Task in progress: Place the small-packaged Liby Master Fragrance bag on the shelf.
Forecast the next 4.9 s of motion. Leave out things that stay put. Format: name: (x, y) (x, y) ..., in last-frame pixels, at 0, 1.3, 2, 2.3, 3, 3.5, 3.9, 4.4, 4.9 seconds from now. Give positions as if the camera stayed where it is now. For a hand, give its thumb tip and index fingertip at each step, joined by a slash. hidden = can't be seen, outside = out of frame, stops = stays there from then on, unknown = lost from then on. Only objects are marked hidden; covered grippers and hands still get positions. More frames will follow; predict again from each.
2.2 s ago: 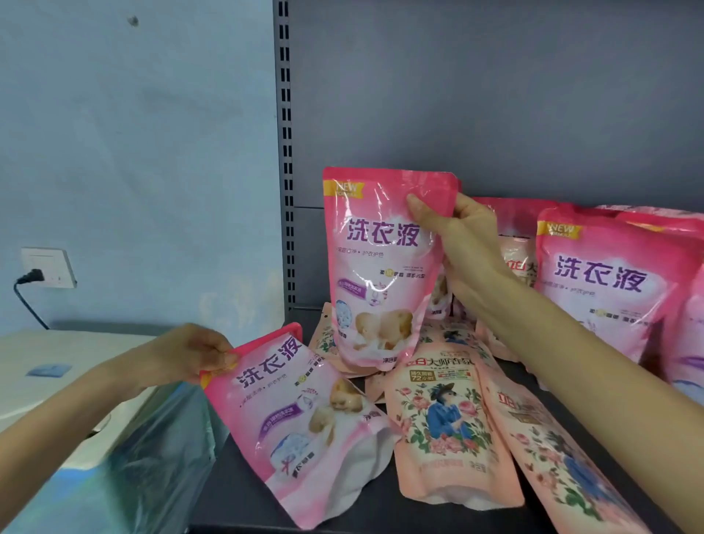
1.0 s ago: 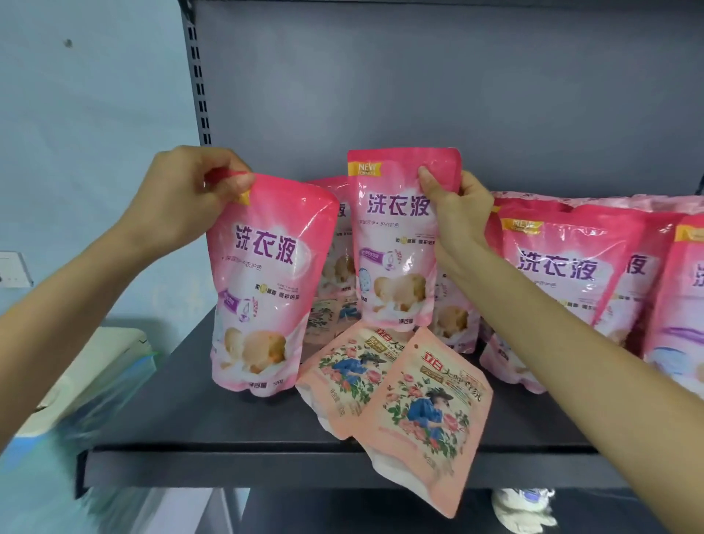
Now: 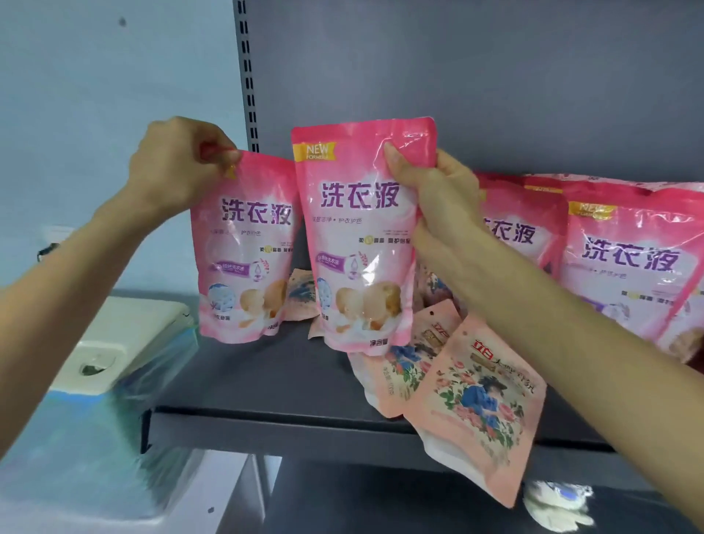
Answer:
large pink laundry detergent pouch: (246, 248) (229, 243) (226, 256) (224, 256) (244, 187) stops
large pink laundry detergent pouch: (363, 237) (290, 283) (269, 285) (267, 286) (277, 287) stops
left hand: (234, 155)/(235, 153) (217, 162)/(215, 168) (220, 175)/(222, 179) (220, 176)/(232, 172) (200, 206)/(204, 165) (293, 163)/(288, 131) (403, 220)/(364, 194) (485, 291)/(454, 262) (483, 324)/(456, 327)
right hand: (376, 158)/(383, 153) (286, 246)/(293, 242) (280, 212)/(281, 201) (270, 204)/(284, 178) (366, 280)/(406, 214) (466, 251)/(469, 192) (479, 255)/(464, 199) (469, 266)/(458, 223) (478, 283)/(473, 266)

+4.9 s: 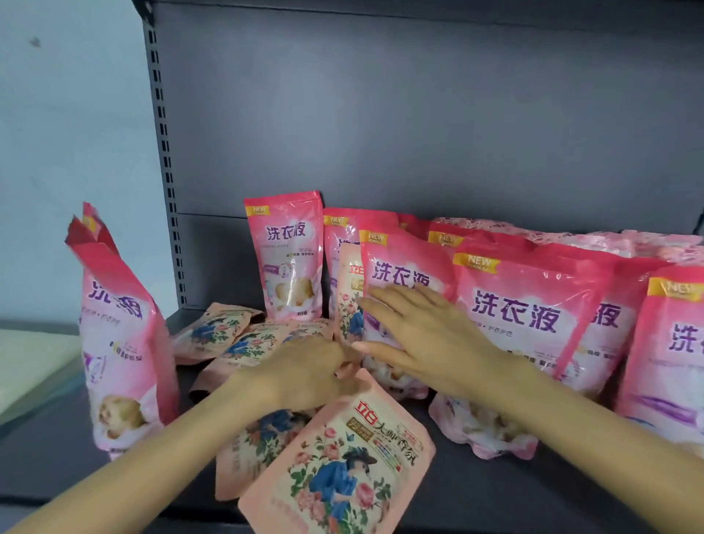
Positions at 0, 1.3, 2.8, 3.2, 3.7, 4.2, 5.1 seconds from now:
small peach Liby fragrance pouch: (262, 435) (259, 418) (287, 373) (301, 372) (383, 373) (391, 373) (356, 388)
small peach Liby fragrance pouch: (341, 468) (337, 447) (397, 380) (422, 396) (554, 414) (553, 420) (505, 496)
left hand: (373, 381)/(350, 382) (350, 326)/(352, 324) (270, 374)/(273, 346) (286, 406)/(285, 380) (361, 405)/(366, 377) (366, 412)/(358, 374) outside/(30, 212)
right hand: (359, 338)/(371, 315) (356, 370)/(344, 327) (413, 379)/(414, 348) (427, 431)/(437, 399) (541, 453)/(563, 435) (544, 483)/(574, 434) (187, 425)/(222, 308)

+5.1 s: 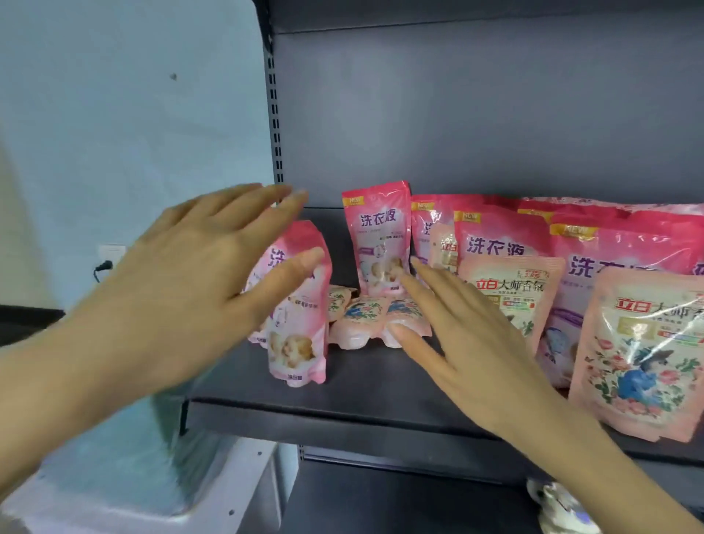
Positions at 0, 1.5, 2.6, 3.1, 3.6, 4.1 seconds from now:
small peach Liby fragrance pouch: (339, 299) (339, 299) (319, 300) (317, 297) (309, 260) (307, 250)
left hand: (317, 250)/(307, 193) (312, 194)/(324, 195) (319, 284)/(340, 283) (320, 284)/(323, 276) (312, 230)/(315, 229) (305, 224)/(306, 225)
right hand: (401, 326)/(396, 260) (317, 271)/(329, 249) (325, 295)/(337, 272) (325, 293)/(333, 261) (322, 268)/(326, 268) (321, 267)/(325, 268)

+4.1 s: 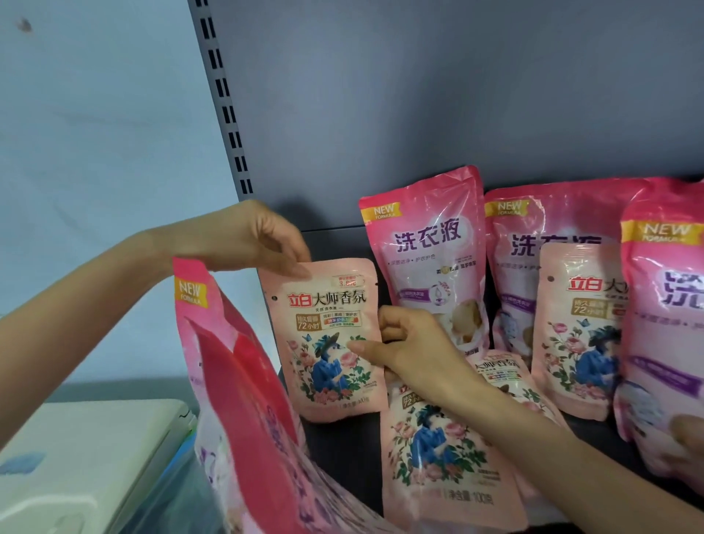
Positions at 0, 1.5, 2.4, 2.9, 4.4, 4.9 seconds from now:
small peach Liby fragrance pouch: (328, 339) hidden hidden (316, 330) (300, 338) (300, 338)
small peach Liby fragrance pouch: (445, 454) (445, 454) (413, 444) (398, 435) (370, 430) (374, 467)

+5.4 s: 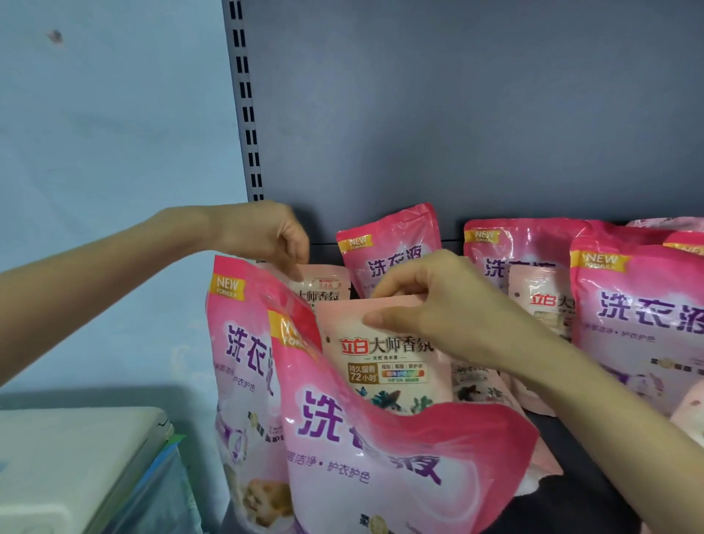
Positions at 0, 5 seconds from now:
small peach Liby fragrance pouch: (319, 288) (311, 269)
right hand: (355, 316)/(362, 315) (444, 398)/(468, 370)

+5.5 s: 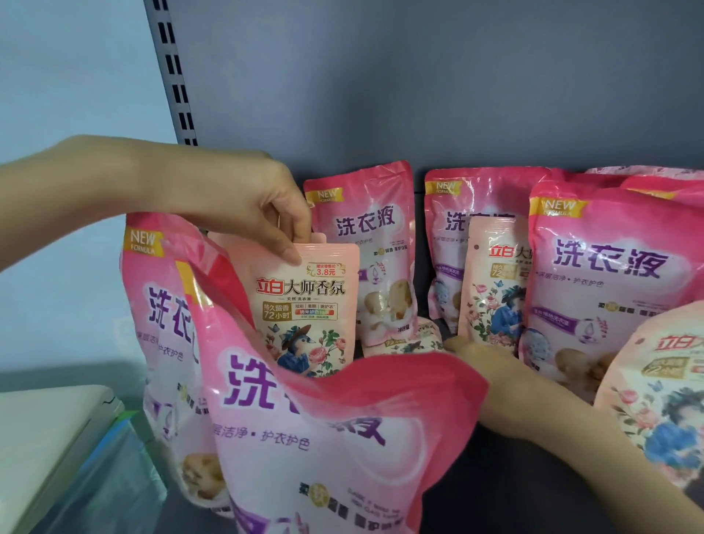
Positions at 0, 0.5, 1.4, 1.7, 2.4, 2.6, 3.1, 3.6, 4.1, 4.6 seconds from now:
small peach Liby fragrance pouch: (407, 341) (408, 349) (433, 381) (433, 342) (424, 325) (424, 329) (419, 323) (408, 310) (408, 300) (408, 300)
large pink laundry detergent pouch: (368, 253) (368, 253) (361, 246) (359, 244) (368, 236) (367, 236) (366, 235) (366, 222) stops

